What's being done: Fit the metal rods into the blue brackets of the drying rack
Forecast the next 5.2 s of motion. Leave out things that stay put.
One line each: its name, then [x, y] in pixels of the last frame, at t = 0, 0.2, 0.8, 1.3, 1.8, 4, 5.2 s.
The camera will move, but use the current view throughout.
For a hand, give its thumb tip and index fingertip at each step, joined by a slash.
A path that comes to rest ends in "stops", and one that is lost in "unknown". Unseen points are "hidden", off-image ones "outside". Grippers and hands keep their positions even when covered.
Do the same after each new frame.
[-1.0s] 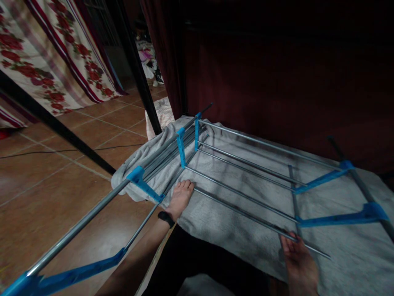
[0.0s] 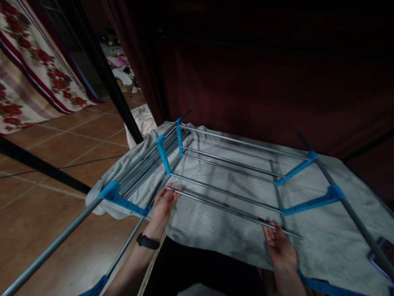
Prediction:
silver metal rod: [230, 210] [230, 210] [216, 196] [189, 155] [256, 153] [226, 212] [223, 210]
left hand: [175, 189]/[172, 186] [179, 188]/[175, 186] [204, 187]/[201, 184] [223, 194]/[219, 182] [213, 188]/[219, 179] [198, 206]/[204, 202] [196, 207]/[206, 203]
right hand: [277, 228]/[278, 227] [275, 228]/[277, 227] [265, 224]/[267, 222] [233, 224]/[229, 221] [247, 220]/[248, 219] [273, 230]/[274, 229] unknown

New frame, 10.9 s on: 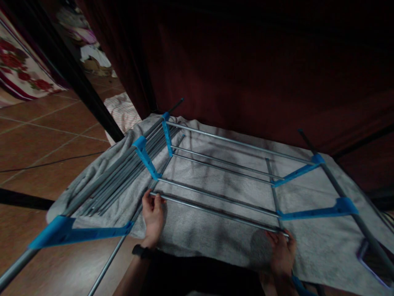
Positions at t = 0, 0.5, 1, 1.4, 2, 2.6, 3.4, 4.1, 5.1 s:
silver metal rod: [217, 214] [217, 215] [217, 214] [217, 214] [217, 214] [217, 214] [226, 214] [219, 214] [212, 213]
left hand: [159, 195]/[152, 190] [159, 194]/[152, 190] [159, 195]/[152, 190] [159, 195]/[152, 191] [159, 195]/[153, 191] [158, 194]/[152, 190] [165, 195]/[160, 188] [157, 194]/[148, 195] [173, 199]/[170, 200]
right hand: [278, 233]/[285, 231] [278, 231]/[284, 231] [279, 232]/[284, 230] [279, 231]/[284, 231] [278, 231]/[284, 231] [278, 231]/[285, 230] [280, 237]/[292, 234] [279, 232]/[287, 229] [277, 228]/[279, 227]

